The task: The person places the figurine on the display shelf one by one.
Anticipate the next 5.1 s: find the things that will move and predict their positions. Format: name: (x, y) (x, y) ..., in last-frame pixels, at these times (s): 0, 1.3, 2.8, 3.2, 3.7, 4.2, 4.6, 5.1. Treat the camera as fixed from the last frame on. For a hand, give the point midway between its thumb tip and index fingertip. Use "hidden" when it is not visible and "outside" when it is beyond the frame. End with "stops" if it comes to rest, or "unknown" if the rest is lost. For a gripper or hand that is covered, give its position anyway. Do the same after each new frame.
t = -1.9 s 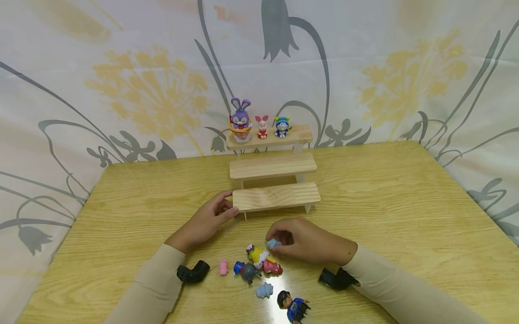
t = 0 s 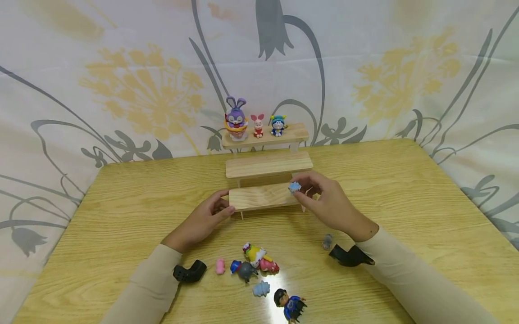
small light blue figurine: (294, 187) (257, 155) (243, 162) stops
right hand: (294, 189) (257, 157) (243, 163) (246, 162) (260, 175) (258, 218) (278, 228) (310, 229)

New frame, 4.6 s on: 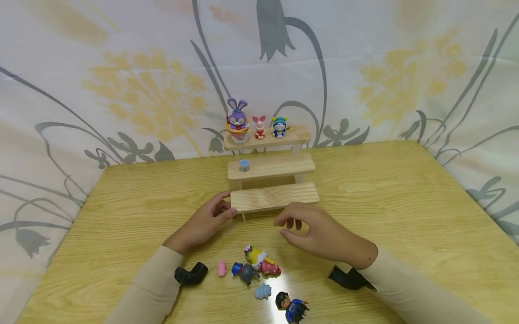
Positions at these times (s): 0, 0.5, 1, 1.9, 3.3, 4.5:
small gray figurine: (329, 246) (329, 246) (329, 246) (330, 244) (318, 239) (315, 238)
right hand: (279, 230) (312, 232) (325, 233) (325, 244) (320, 241) (317, 239)

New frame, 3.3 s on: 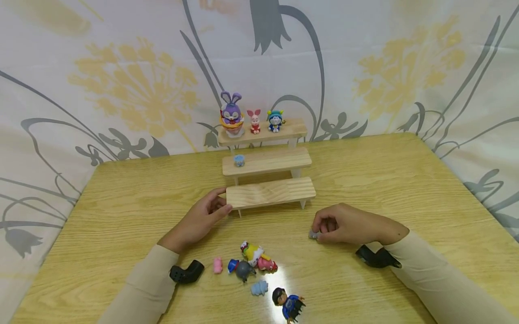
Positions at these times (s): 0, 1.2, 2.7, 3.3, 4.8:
small gray figurine: (315, 235) (312, 234) (300, 230) (297, 236) (275, 204)
right hand: (317, 236) (314, 235) (300, 231) (297, 235) (276, 204)

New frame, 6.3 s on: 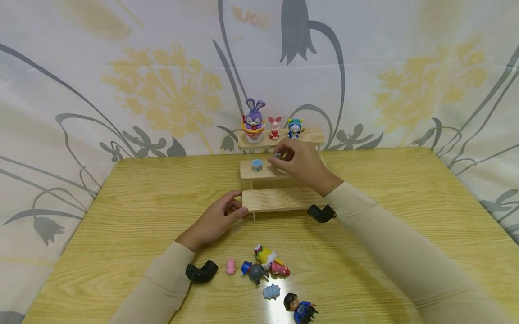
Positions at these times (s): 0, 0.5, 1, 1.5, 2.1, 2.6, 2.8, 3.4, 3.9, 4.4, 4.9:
right hand: (274, 158) (268, 161) (269, 163) (269, 163) (281, 166) (282, 193) (279, 207) (274, 229) (274, 234) (271, 245) (272, 247)

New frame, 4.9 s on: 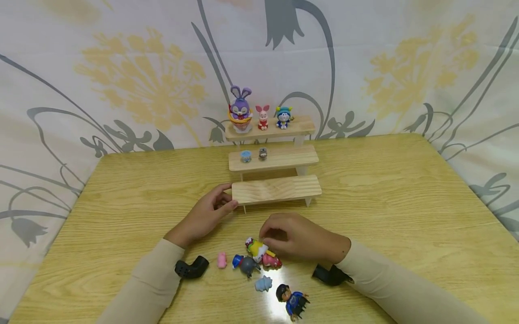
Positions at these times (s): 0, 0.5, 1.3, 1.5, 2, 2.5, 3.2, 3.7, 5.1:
right hand: (263, 241) (264, 239) (269, 223) (271, 220) (283, 214) (284, 237) (285, 289) (285, 304) (287, 299)

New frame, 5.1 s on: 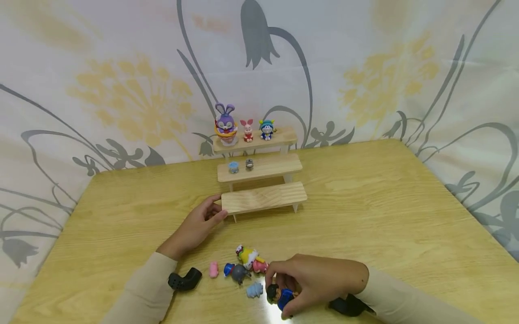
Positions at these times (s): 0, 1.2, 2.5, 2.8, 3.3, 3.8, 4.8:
blue police figurine with black cap: (282, 297) (265, 236) (262, 171) (267, 165) stops
right hand: (275, 300) (259, 235) (258, 167) (263, 162) (266, 159) stops

